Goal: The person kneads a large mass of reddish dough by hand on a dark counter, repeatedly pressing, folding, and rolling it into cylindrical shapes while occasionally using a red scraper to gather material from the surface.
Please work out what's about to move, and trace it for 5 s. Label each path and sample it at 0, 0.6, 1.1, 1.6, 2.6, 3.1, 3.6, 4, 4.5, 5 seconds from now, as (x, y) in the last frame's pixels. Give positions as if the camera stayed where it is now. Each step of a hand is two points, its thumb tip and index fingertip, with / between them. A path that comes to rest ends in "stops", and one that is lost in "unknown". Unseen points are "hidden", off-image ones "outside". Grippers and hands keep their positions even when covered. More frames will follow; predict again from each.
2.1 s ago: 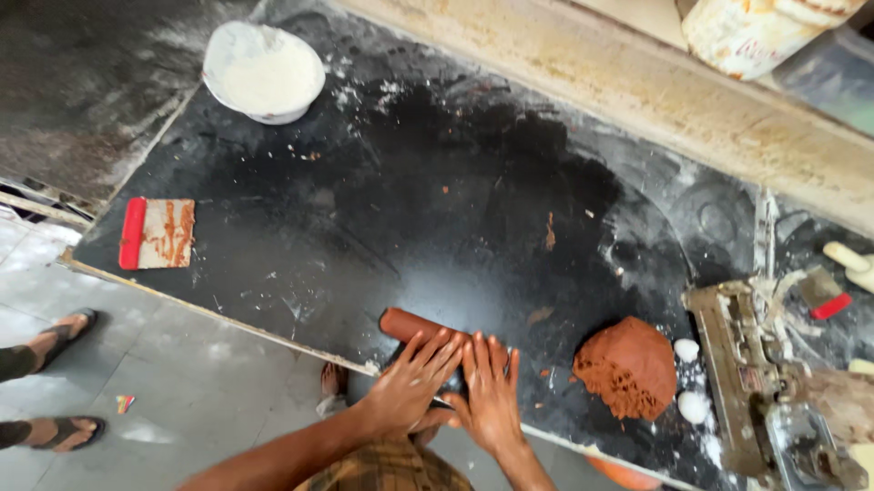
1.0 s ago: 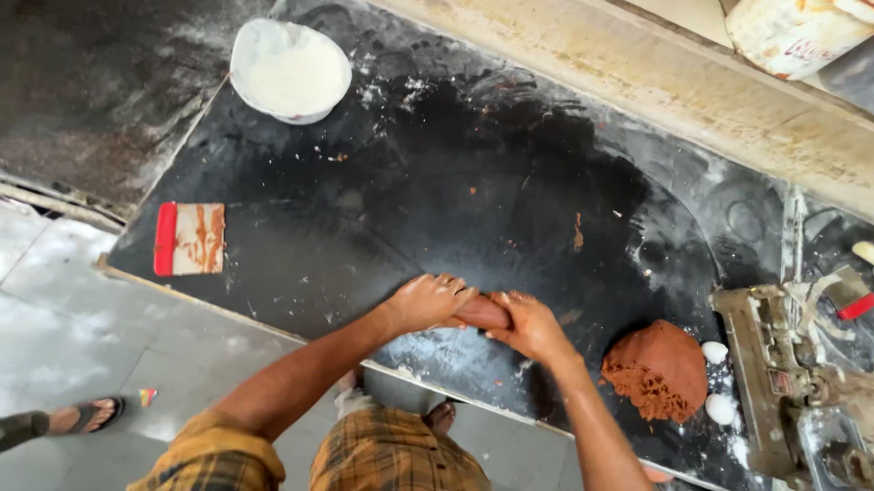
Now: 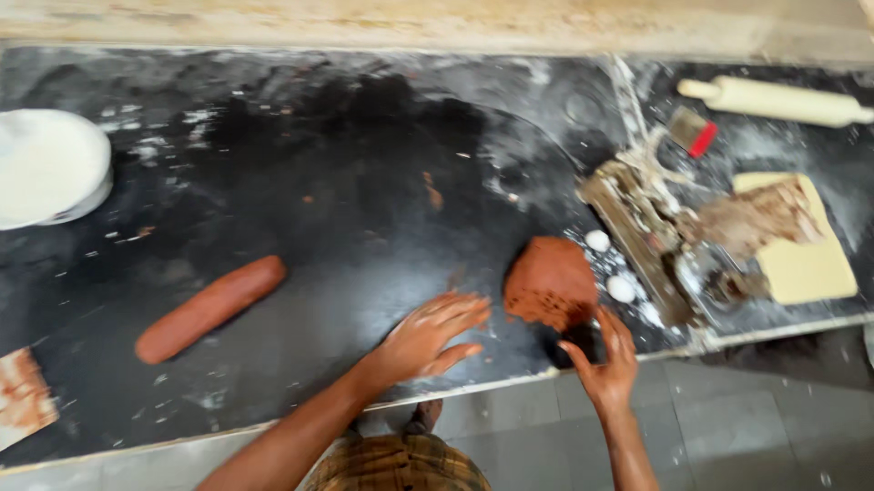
thick reddish dough log: hidden hidden (542, 325) (505, 326) (424, 307) (428, 302) (416, 303) (416, 302) (426, 308) (430, 318)
reddish dough mass: (550, 282) (542, 261) (556, 266) (556, 266) (556, 266) (556, 266) (559, 274) (555, 274) (561, 282) (561, 282)
left hand: (476, 350)/(483, 310) (531, 313)/(536, 285) (535, 339)/(536, 312) (494, 320)/(487, 301) (424, 358)/(429, 271) (462, 324)/(454, 279) (454, 320)/(455, 289) (463, 335)/(459, 287) (420, 297)/(409, 263) (435, 340)/(424, 298)
right hand: (557, 342)/(594, 309) (536, 304)/(552, 287) (565, 348)/(581, 318) (498, 348)/(529, 312) (432, 330)/(434, 266) (449, 320)/(459, 285) (532, 303)/(532, 295) (524, 299)/(583, 279) (482, 317)/(494, 265) (430, 335)/(434, 294)

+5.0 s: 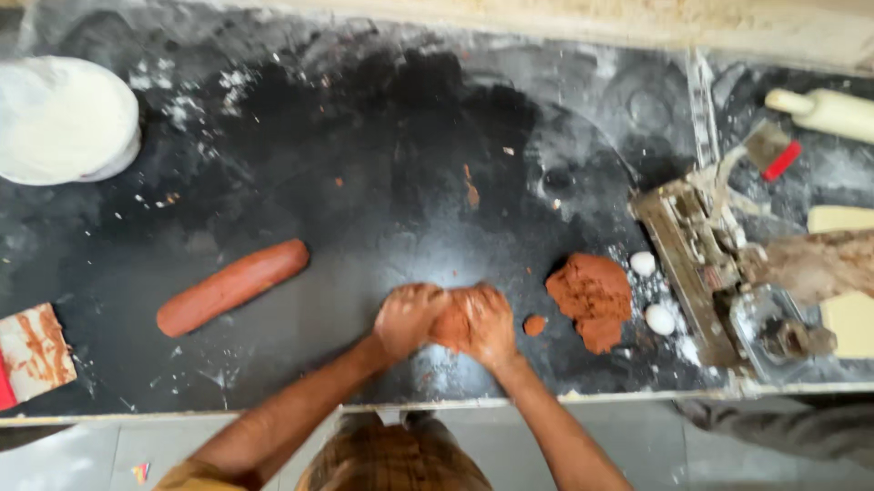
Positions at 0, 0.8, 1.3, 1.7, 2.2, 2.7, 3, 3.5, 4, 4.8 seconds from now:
thick reddish dough log: (449, 318) (518, 307) (479, 302) (472, 277) (467, 307) (447, 287) (454, 286) (443, 273) (446, 319) (446, 304)
left hand: (452, 341)/(445, 297) (536, 344)/(522, 269) (479, 327)/(481, 281) (491, 319)/(478, 259) (489, 328)/(465, 284) (471, 337)/(444, 272) (488, 307)/(452, 262) (467, 271)/(445, 263) (399, 305)/(398, 282) (477, 318)/(445, 283)
right hand: (448, 336)/(456, 294) (516, 356)/(550, 294) (474, 328)/(484, 278) (474, 312)/(484, 253) (462, 328)/(475, 290) (451, 332)/(461, 271) (453, 317)/(455, 266) (457, 278)/(458, 269) (499, 286)/(485, 266) (452, 312)/(457, 280)

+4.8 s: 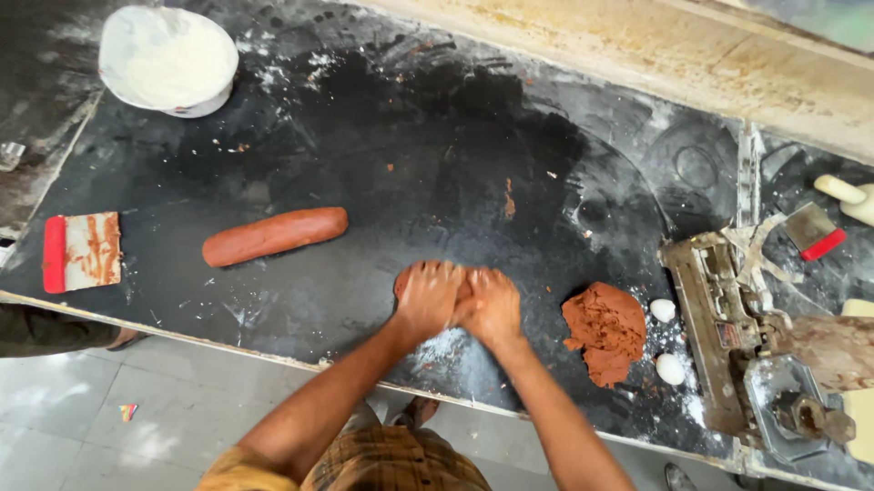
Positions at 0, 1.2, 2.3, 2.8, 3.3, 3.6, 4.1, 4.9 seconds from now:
thick reddish dough log: (453, 291) (437, 313) (446, 292) (446, 285) (443, 278) (446, 258) (445, 256) (449, 234)
left hand: (479, 307)/(457, 270) (457, 312)/(445, 263) (473, 301)/(464, 287) (462, 305)/(450, 272) (454, 298)/(446, 265) (456, 272)/(447, 244) (453, 257)/(441, 206) (455, 220)/(447, 176)
right hand: (457, 301)/(469, 273) (450, 323)/(465, 281) (479, 295)/(481, 282) (455, 302)/(469, 271) (445, 298)/(457, 262) (454, 271)/(460, 251) (452, 253)/(478, 213) (456, 219)/(476, 188)

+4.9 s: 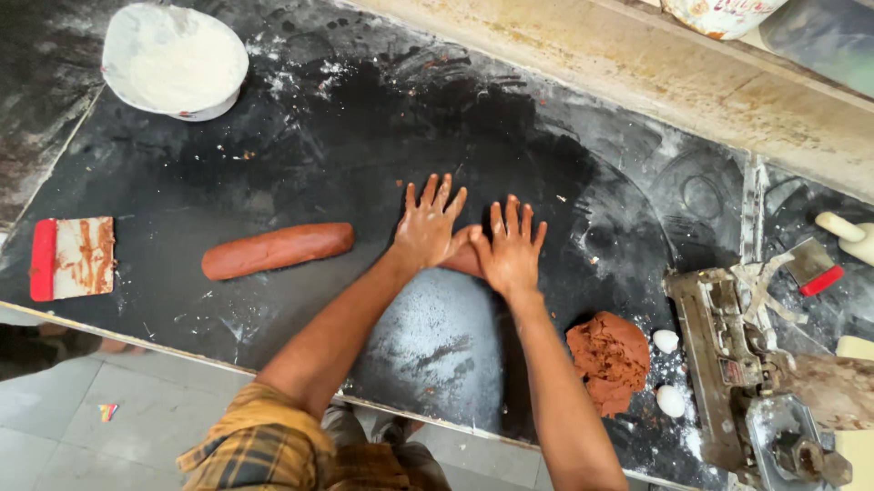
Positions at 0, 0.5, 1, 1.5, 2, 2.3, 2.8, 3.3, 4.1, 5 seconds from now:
thick reddish dough log: (464, 256) (446, 320) (444, 333) (402, 327) (291, 296) (302, 305) (293, 285) stops
reddish dough mass: (609, 359) (609, 359) (609, 359) (609, 359) (609, 359) (609, 359) (609, 359) (598, 339) (591, 355) (546, 319)
left hand: (472, 243)/(466, 198) (384, 347)/(370, 296) (430, 355)/(422, 290) (387, 346)/(391, 299) (246, 340)/(204, 302) (272, 344)/(219, 313) (500, 325)/(504, 291) (590, 361)/(620, 304) (597, 377)/(611, 315) (548, 356)/(566, 299)
right hand: (473, 242)/(493, 212) (511, 378)/(533, 329) (475, 363)/(504, 309) (422, 345)/(418, 299) (344, 336)/(379, 274) (364, 348)/(410, 290) (607, 406)/(658, 387) (576, 351)/(620, 313) (565, 394)/(617, 341) (520, 324)/(564, 300)

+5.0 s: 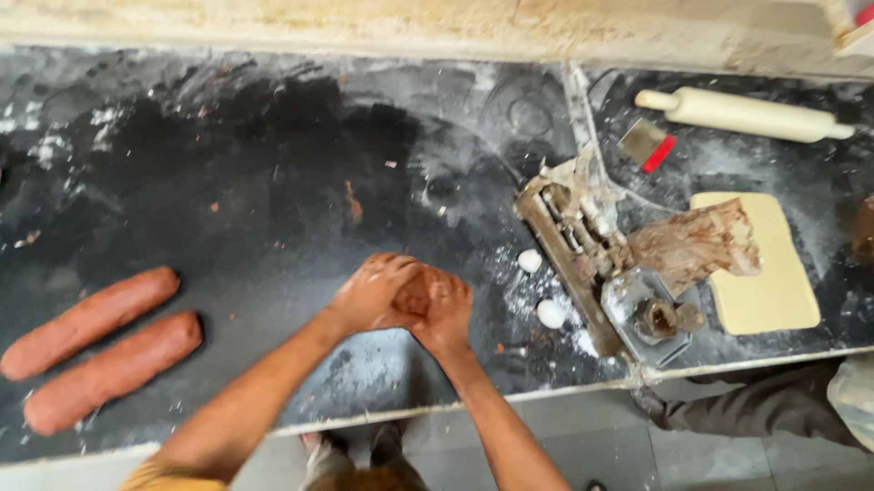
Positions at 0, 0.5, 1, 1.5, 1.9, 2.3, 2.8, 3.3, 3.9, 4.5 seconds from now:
reddish dough mass: (412, 295) (403, 319) (400, 331) (392, 287) (394, 328) (400, 268) (405, 272) (413, 302) (398, 302) (409, 326)
left hand: (422, 329)/(422, 268) (409, 322)/(401, 282) (422, 360)/(397, 298) (408, 326)/(386, 260) (411, 363)/(390, 290) (416, 291)/(393, 243) (421, 317)/(396, 241) (426, 312)/(408, 278) (401, 297)/(392, 278) (422, 341)/(404, 299)
right hand: (398, 307)/(428, 269) (397, 350)/(413, 283) (393, 346)/(403, 307) (399, 323)/(397, 263) (394, 364)/(399, 296) (400, 285)/(406, 243) (416, 321)/(413, 250) (419, 319)/(412, 279) (393, 331)/(398, 280) (407, 345)/(415, 300)

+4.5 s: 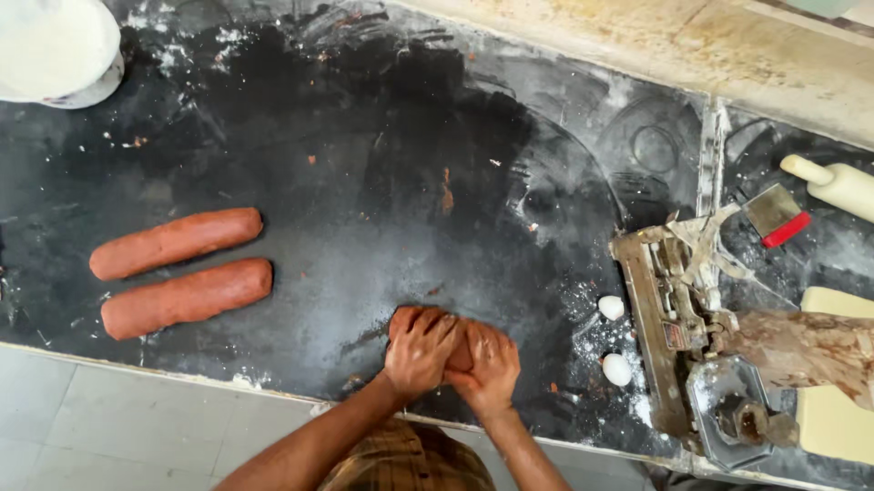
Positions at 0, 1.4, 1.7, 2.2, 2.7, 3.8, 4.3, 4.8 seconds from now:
reddish dough mass: (456, 344) (446, 353) (462, 274) (445, 340) (447, 329) (463, 299) (443, 360) (449, 322)
left hand: (465, 363)/(458, 314) (464, 417)/(450, 340) (481, 241)/(458, 190) (458, 381)/(448, 323) (371, 295)/(363, 252) (475, 277)/(461, 223) (467, 424)/(458, 353) (484, 366)/(460, 294)
right hand: (446, 358)/(468, 317) (435, 392)/(461, 341) (479, 240)/(500, 205) (449, 364)/(462, 325) (546, 316)/(533, 287) (470, 270)/(486, 231) (447, 394)/(468, 342) (463, 324)/(474, 290)

